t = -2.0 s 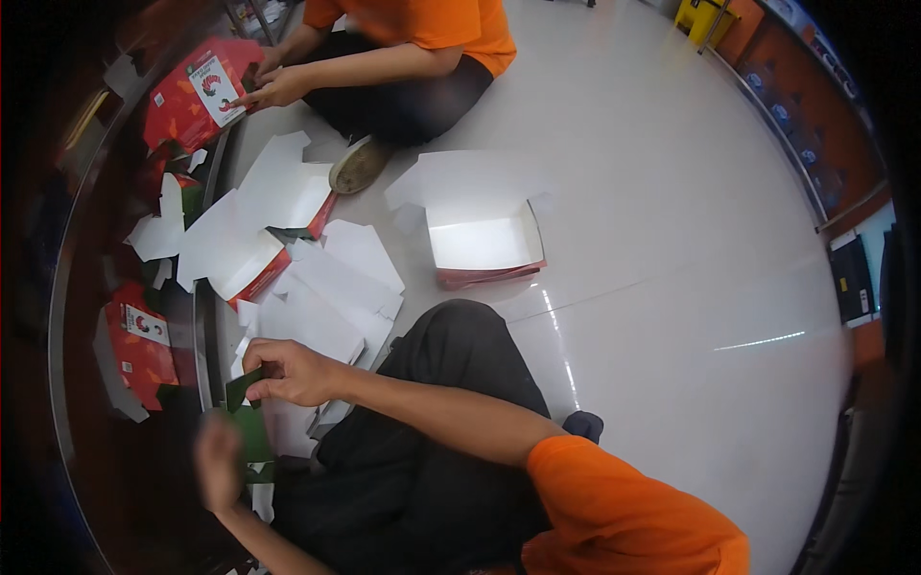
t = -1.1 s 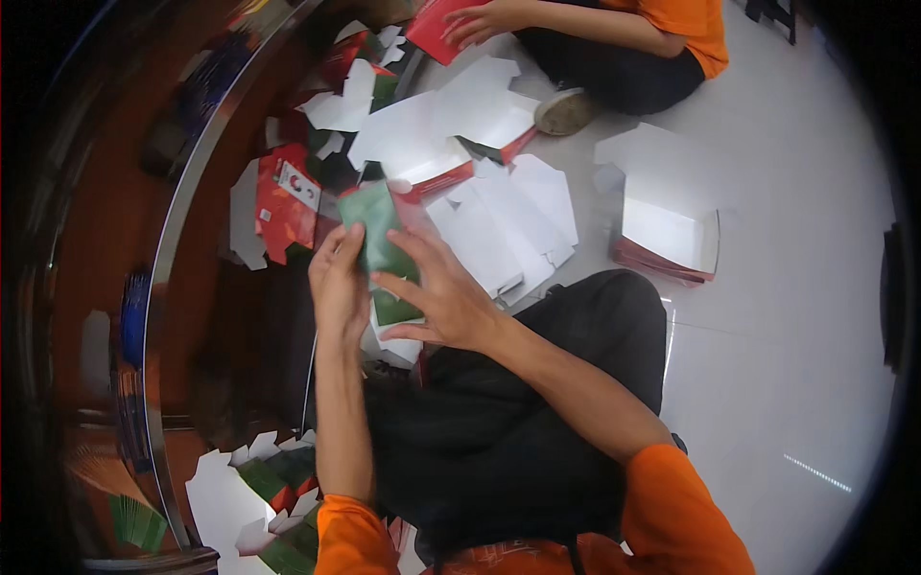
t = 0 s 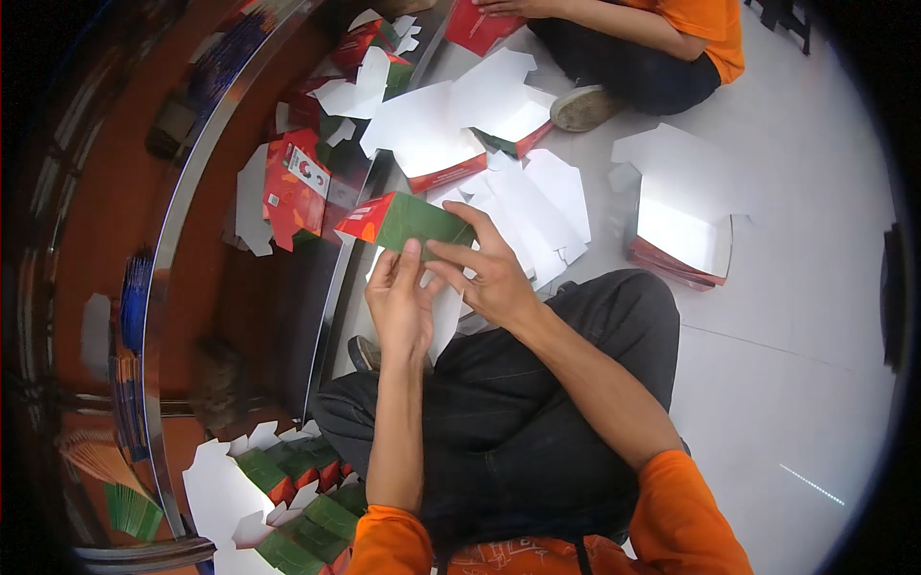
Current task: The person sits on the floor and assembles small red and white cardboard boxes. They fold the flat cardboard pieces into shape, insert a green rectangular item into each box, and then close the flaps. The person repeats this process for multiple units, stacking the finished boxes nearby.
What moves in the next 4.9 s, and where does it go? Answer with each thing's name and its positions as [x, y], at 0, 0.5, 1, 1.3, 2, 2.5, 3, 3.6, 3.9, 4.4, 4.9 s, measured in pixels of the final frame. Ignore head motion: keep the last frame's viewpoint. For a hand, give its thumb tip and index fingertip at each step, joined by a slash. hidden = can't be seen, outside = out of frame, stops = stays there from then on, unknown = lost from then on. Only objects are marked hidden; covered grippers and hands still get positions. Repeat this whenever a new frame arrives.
red, green and white cardboard box: [410, 237] [432, 286] [376, 265] [366, 252] [418, 277] [414, 288] [414, 288] [413, 298] [415, 249] [702, 211] [686, 209]
left hand: [411, 242]/[416, 235] [486, 329]/[481, 292] [396, 255]/[395, 241] [402, 256]/[401, 241] [400, 312]/[399, 281] [375, 297]/[357, 267] [367, 306]/[345, 281] [377, 294]/[356, 266] [473, 312]/[461, 284] [378, 450]/[393, 428] outside
right hand: [435, 273]/[432, 241] [475, 236]/[452, 211] [440, 287]/[417, 258] [431, 289]/[416, 246] [436, 275]/[442, 255] [435, 261]/[449, 257] [444, 249]/[456, 250] [414, 302]/[418, 271] [466, 258]/[451, 212] [740, 229]/[744, 196] [701, 220]/[707, 205]

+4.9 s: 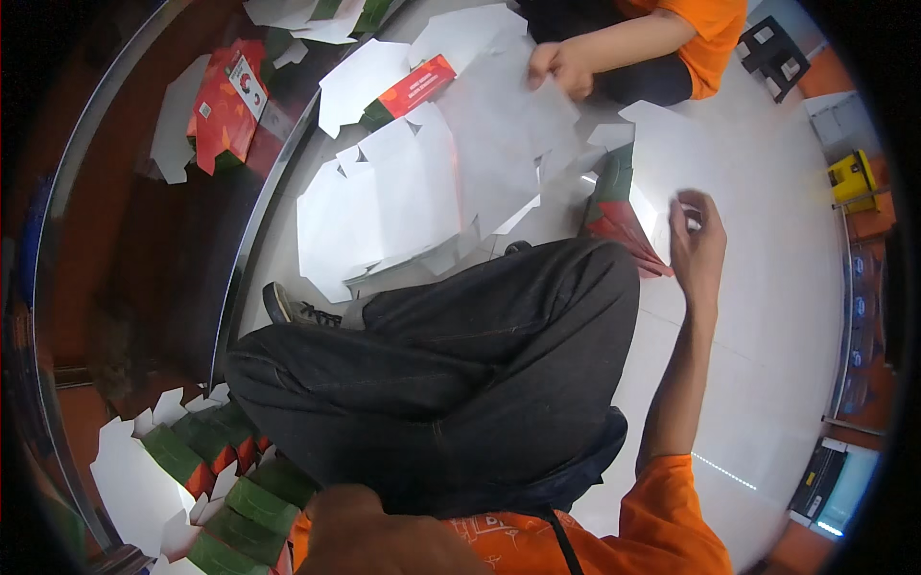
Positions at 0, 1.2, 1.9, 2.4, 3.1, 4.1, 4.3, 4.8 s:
red, green and white cardboard box: [367, 223] [379, 215] [371, 187] [379, 221] [364, 184] [370, 167] [374, 165] [358, 168]
left hand: outside [373, 266]/[366, 259] [331, 209]/[333, 214] [362, 218]/[366, 222] [356, 135]/[355, 141] [374, 176]/[360, 181] [362, 170]/[350, 172] [339, 155]/[348, 150]
right hand: [671, 206]/[676, 195] [442, 237]/[440, 230] [409, 188]/[406, 177] [399, 209]/[393, 191] [353, 261]/[349, 211] [390, 213]/[394, 186] [392, 217]/[395, 192] [390, 222]/[393, 204]

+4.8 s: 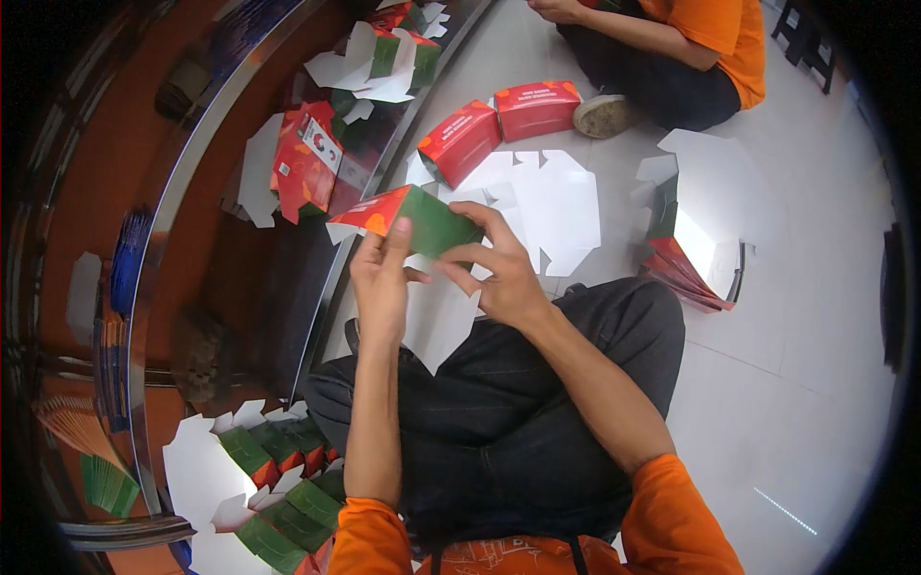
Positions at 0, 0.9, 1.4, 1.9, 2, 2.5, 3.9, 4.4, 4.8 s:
red, green and white cardboard box: [417, 226] [419, 281] [390, 250] [395, 247] [402, 250] [388, 257] [382, 248] [734, 200] [750, 233]
left hand: [398, 217]/[409, 210] [487, 305]/[484, 282] [425, 241]/[409, 215] [435, 260]/[437, 246] [435, 267]/[439, 261] [454, 297]/[456, 276] [419, 294]/[408, 273] [481, 315]/[473, 279] [478, 315]/[474, 305]
right hand: [448, 271]/[448, 257] [493, 243]/[466, 218] [464, 266]/[438, 234] [447, 270]/[457, 213] [444, 275]/[463, 216] [441, 276]/[471, 240] [430, 277]/[428, 238] [785, 261]/[792, 204] [763, 293]/[767, 257]

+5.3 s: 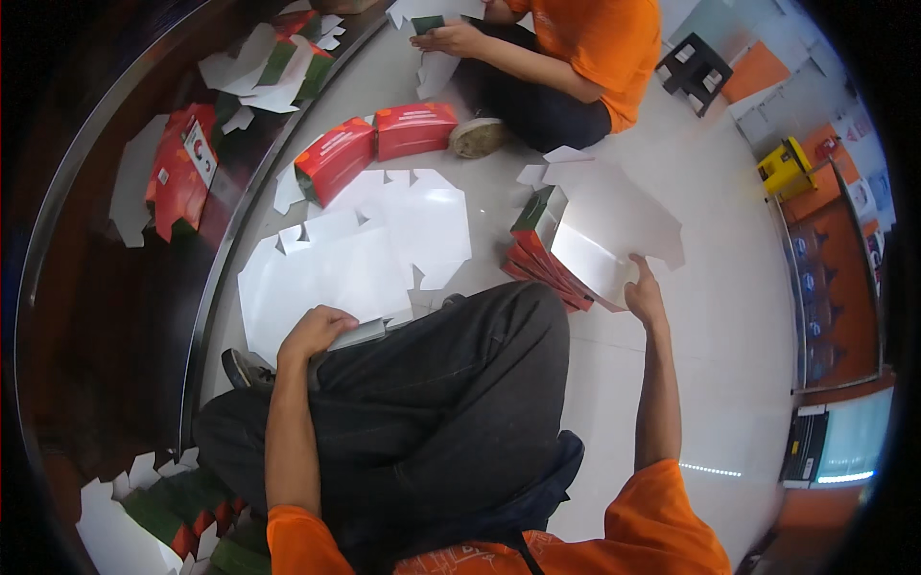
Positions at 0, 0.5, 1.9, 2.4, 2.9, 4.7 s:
red, green and white cardboard box: [324, 280] [319, 287] [313, 253] [286, 243] [298, 250] [294, 264]
left hand: [355, 325]/[352, 324] [343, 314]/[344, 306] [319, 269]/[320, 260] [273, 223]/[265, 221] [286, 253]/[294, 240] [277, 272]/[283, 265]
right hand: [633, 284]/[635, 254] [526, 255]/[526, 222] [344, 285]/[331, 254] [327, 332]/[308, 283] [333, 299]/[339, 227] [327, 310]/[319, 259]

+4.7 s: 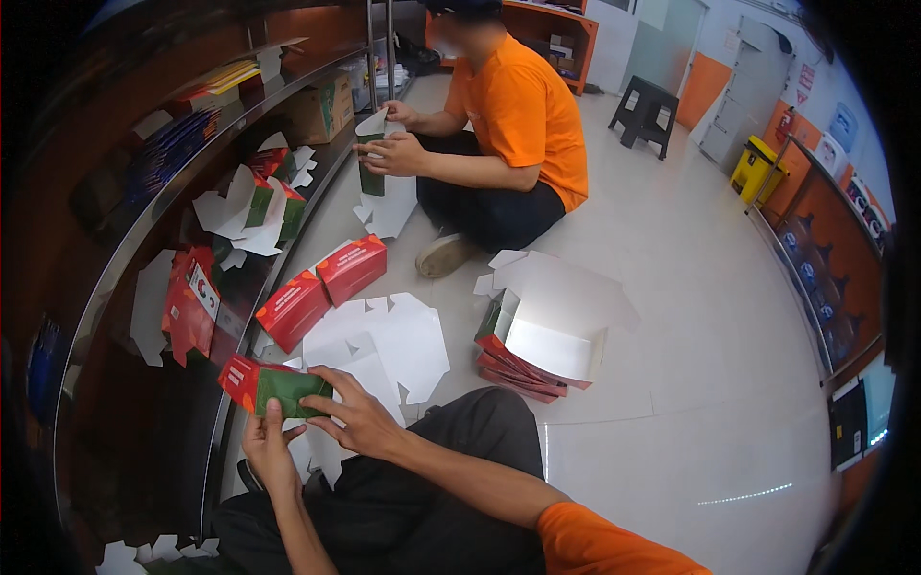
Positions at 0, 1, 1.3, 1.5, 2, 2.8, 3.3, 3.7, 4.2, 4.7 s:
red, green and white cardboard box: [281, 395] [266, 422] [255, 406] [265, 404] [314, 417] [309, 430] [299, 426] [444, 293] [567, 323] [572, 321]
left hand: [269, 401]/[275, 395] [282, 402]/[275, 388] [281, 398]/[279, 386] [295, 404]/[299, 392] [305, 435]/[304, 418] [280, 428]/[270, 405] [285, 434]/[263, 411] [375, 444]/[356, 412] [354, 467]/[355, 439] [350, 446]/[350, 440]
right hand: [315, 429]/[300, 391] [324, 419]/[300, 390] [316, 429]/[297, 394] [316, 428]/[302, 387] [324, 419]/[335, 403] [317, 442]/[318, 420] [308, 442]/[298, 411] [501, 333]/[502, 276] [609, 330]/[618, 309] [609, 334]/[624, 311]

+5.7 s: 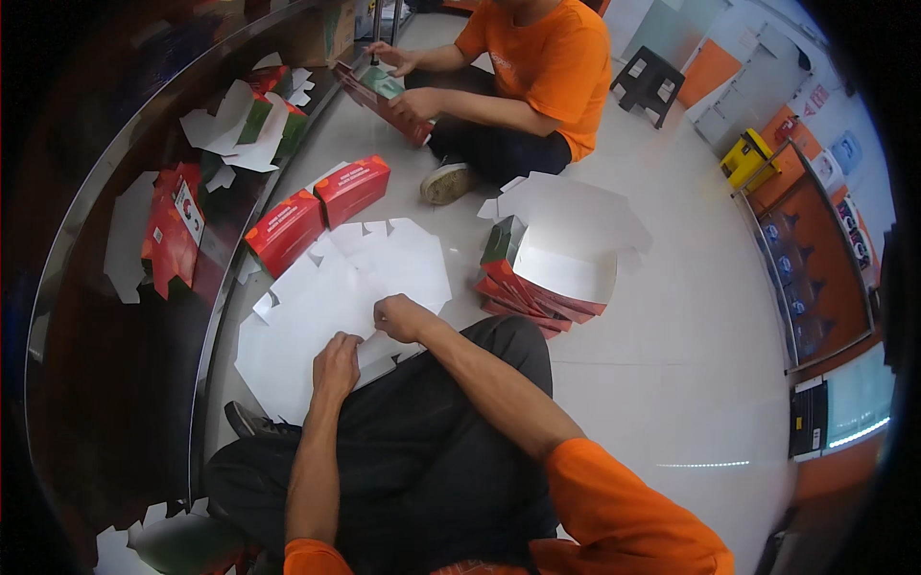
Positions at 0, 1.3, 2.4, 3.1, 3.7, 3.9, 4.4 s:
red, green and white cardboard box: [317, 323] [317, 322] [292, 246] [317, 294] [314, 303] [315, 302] [317, 318]
left hand: [354, 350]/[359, 344] [328, 340]/[333, 337] [282, 270]/[291, 267] [308, 287]/[299, 283] [306, 302]/[303, 301] [309, 302]/[306, 298] [369, 352]/[365, 336]
right hand: [380, 328]/[381, 320] [357, 332]/[336, 316] [334, 364]/[314, 321] [347, 352]/[335, 310] [338, 350]/[323, 313] [341, 342]/[330, 306] [372, 322]/[366, 246]

